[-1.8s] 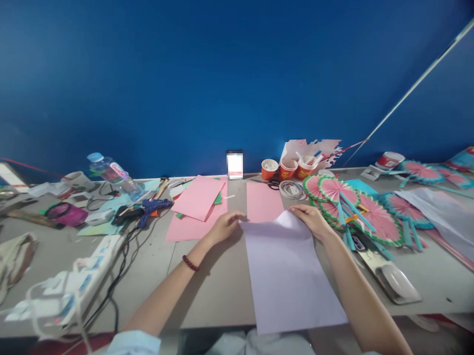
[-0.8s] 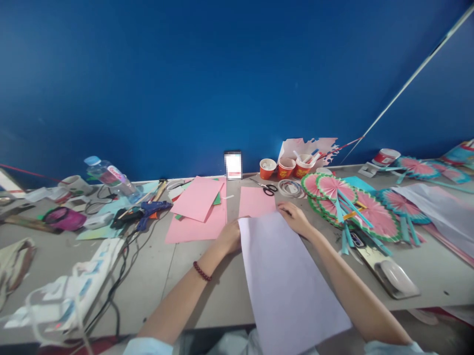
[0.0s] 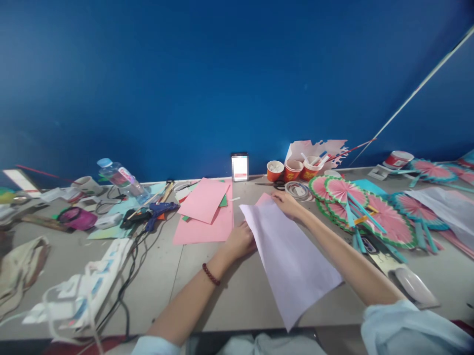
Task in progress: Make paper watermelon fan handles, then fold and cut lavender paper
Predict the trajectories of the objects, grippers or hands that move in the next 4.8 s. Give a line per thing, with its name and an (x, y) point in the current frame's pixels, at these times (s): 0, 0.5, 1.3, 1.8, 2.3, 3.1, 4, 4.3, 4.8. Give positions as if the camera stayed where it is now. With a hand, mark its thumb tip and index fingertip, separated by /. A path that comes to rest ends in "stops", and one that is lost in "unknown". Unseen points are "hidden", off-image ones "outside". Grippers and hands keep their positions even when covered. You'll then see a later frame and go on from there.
lavender paper sheet: (289, 256) (309, 277) (303, 286) (301, 284) (302, 284) (285, 269) (285, 269) (286, 268) (286, 274)
pink paper sheet: (264, 200) (264, 212) (266, 214) (265, 213) (265, 214) (263, 203) (289, 211) stops
left hand: (259, 239)/(263, 230) (246, 223)/(251, 219) (254, 235)/(252, 219) (250, 231)/(253, 235) (255, 252)/(253, 237) (248, 230)/(247, 221) (247, 229)/(247, 221) (245, 226)/(248, 216) (242, 219)/(243, 219)
right hand: (274, 197)/(270, 201) (297, 209)/(292, 212) (294, 218)/(292, 213) (297, 219)/(297, 221) (297, 222)/(293, 219) (290, 216)/(289, 211) (290, 215)/(289, 210) (291, 212)/(291, 212) (292, 211)/(294, 212)

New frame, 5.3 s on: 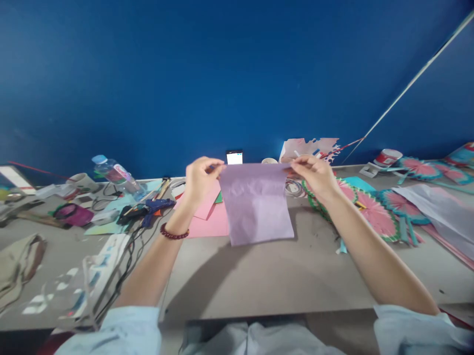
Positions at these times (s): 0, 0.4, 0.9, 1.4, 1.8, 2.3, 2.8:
left hand: (225, 166)/(223, 164) (222, 234)/(230, 229) (229, 243)/(232, 246) (260, 241)/(259, 243) stops
right hand: (292, 165)/(293, 164) (304, 223)/(297, 223) (288, 239)/(283, 241) (287, 235)/(283, 238) stops

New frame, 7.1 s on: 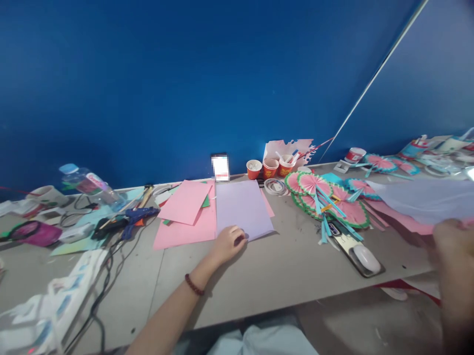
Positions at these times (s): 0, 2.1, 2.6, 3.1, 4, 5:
left hand: (246, 239)/(244, 242) (246, 242)/(245, 243) (243, 236)/(242, 237) (245, 237)/(244, 239) (246, 236)/(243, 237) (252, 245)/(260, 242)

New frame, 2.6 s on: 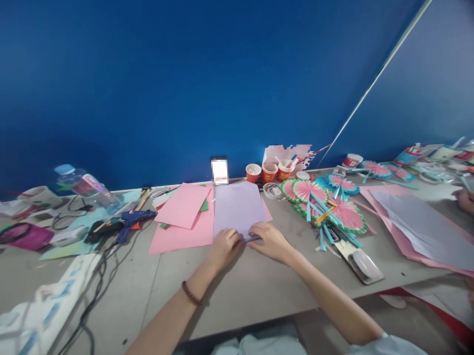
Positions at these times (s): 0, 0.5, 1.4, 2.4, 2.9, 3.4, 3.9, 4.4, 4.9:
left hand: (242, 240)/(241, 242) (244, 241)/(243, 243) (245, 240)/(242, 241) (251, 249)/(260, 246) (256, 251)/(260, 245) (259, 251)/(263, 239) (262, 254)/(267, 242) stops
right hand: (251, 241)/(250, 235) (257, 238)/(256, 241) (268, 235)/(266, 237) (270, 235)/(267, 238) (270, 234)/(266, 236) (271, 234)/(268, 236) (270, 234)/(268, 236) (270, 232)/(271, 234) (270, 234)/(272, 238)

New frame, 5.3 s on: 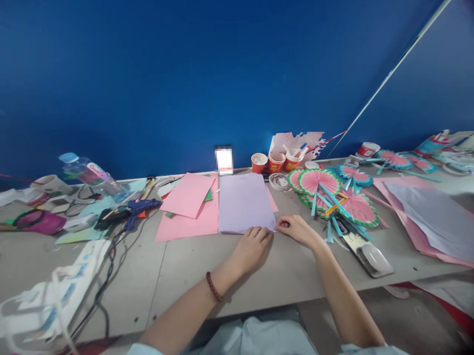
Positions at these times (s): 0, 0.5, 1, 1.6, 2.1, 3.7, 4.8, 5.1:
left hand: (266, 245)/(273, 234) (267, 246)/(274, 234) (267, 244)/(273, 233) (265, 243)/(270, 236) (265, 247)/(265, 236) (246, 240)/(251, 238) stops
right hand: (275, 227)/(278, 230) (284, 233)/(274, 230) (281, 243)/(274, 232) (281, 243)/(276, 233) (276, 247)/(267, 234) unknown

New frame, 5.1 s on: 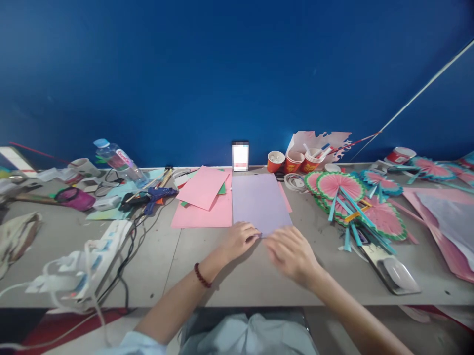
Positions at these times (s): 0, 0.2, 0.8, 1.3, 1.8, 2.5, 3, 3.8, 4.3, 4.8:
left hand: (258, 236)/(261, 236) (259, 236)/(261, 236) (257, 235)/(259, 235) (255, 235)/(257, 235) (256, 244)/(257, 245) (263, 259)/(261, 240) (261, 259)/(260, 238) (248, 259)/(249, 239) stops
right hand: (272, 253)/(266, 249) (280, 230)/(279, 229) (283, 231)/(284, 235) (284, 231)/(287, 231) (295, 233)/(291, 229) (273, 255)/(264, 239) (273, 256)/(261, 238) (275, 255)/(262, 239) (288, 252)/(280, 237) (301, 249)/(293, 235)

